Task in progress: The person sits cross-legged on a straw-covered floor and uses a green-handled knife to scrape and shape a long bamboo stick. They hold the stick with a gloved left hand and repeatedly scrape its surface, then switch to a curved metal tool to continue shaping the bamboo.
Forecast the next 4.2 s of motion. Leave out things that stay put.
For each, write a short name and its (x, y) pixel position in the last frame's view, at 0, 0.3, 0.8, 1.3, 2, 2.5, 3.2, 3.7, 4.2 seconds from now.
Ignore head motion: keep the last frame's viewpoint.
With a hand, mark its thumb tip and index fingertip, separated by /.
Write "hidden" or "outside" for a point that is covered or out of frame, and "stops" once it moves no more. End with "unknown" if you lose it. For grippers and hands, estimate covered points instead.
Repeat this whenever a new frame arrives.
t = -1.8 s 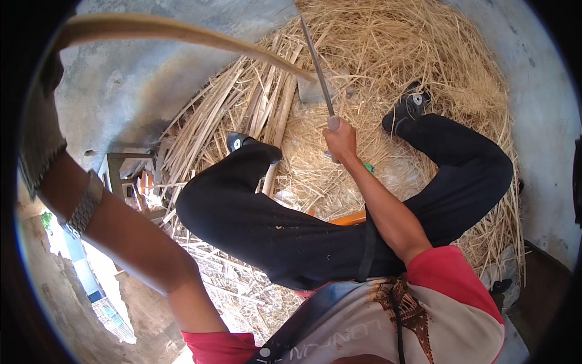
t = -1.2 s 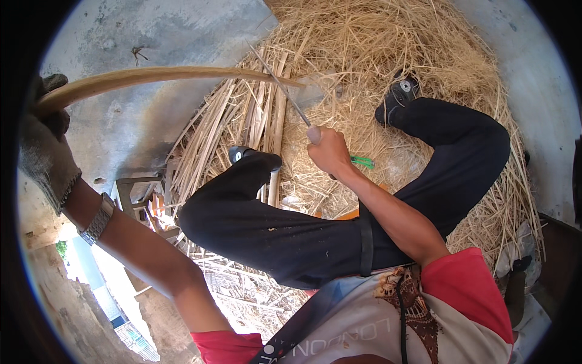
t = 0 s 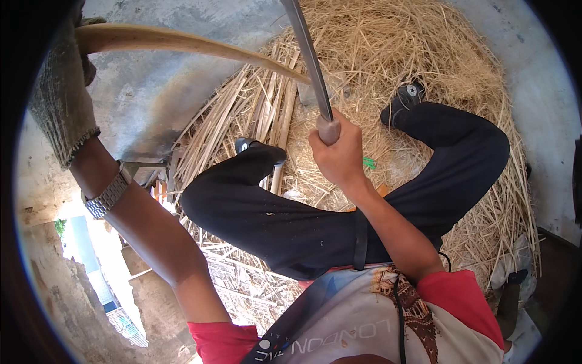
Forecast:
long bamboo stick: (207, 46) (207, 45) (189, 48) (194, 48) (218, 33) (211, 45) (200, 59) (193, 65) (185, 62)
machete with wooden handle: (314, 68) (292, 80) (312, 74) (311, 98) (297, 70) (289, 83) (267, 77) (273, 76) (275, 72)
right hand: (315, 137)/(317, 132) (318, 138)/(322, 133) (333, 138)/(335, 133) (325, 146)/(327, 144) (303, 138)/(308, 136) (307, 139)/(310, 135) (300, 135)/(303, 131) (295, 139)/(299, 130) (290, 134)/(296, 129)

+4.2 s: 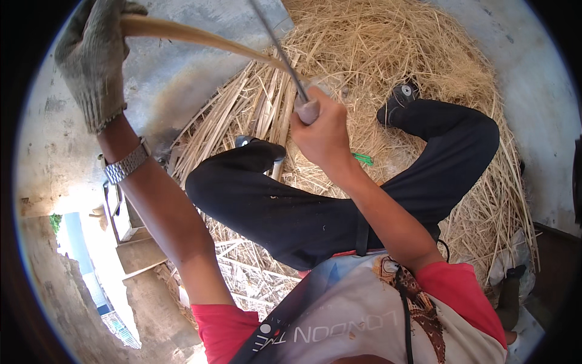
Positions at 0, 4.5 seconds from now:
machete with wooden handle: (286, 62) (357, 96)
left hand: outside (90, 22)/(106, 27)
right hand: (297, 118)/(303, 115) (371, 139)/(376, 131)

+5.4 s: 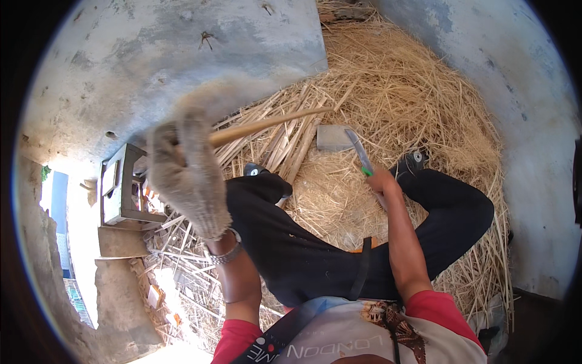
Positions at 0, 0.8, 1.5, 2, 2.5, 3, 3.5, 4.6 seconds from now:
long bamboo stick: (264, 124) (306, 175) (310, 166) hidden hidden hidden (300, 171) (282, 166)
green-handled knife: (366, 170) (310, 201) (307, 195) (324, 157) (318, 168) (312, 178) (307, 187) (270, 194)
left hand: (192, 116)/(191, 131) (280, 226)/(262, 204) (264, 215)/(250, 200) (289, 161)/(270, 151) (320, 158)/(315, 136) (342, 175)/(334, 154) (275, 220)/(260, 209) (222, 206)/(223, 196)
right hand: (366, 178)/(376, 166) (318, 211)/(323, 201) (312, 205)/(318, 195) (322, 170)/(322, 165) (332, 169)/(333, 148) (338, 167)/(341, 157) (313, 197)/(319, 192) (282, 205)/(294, 200)

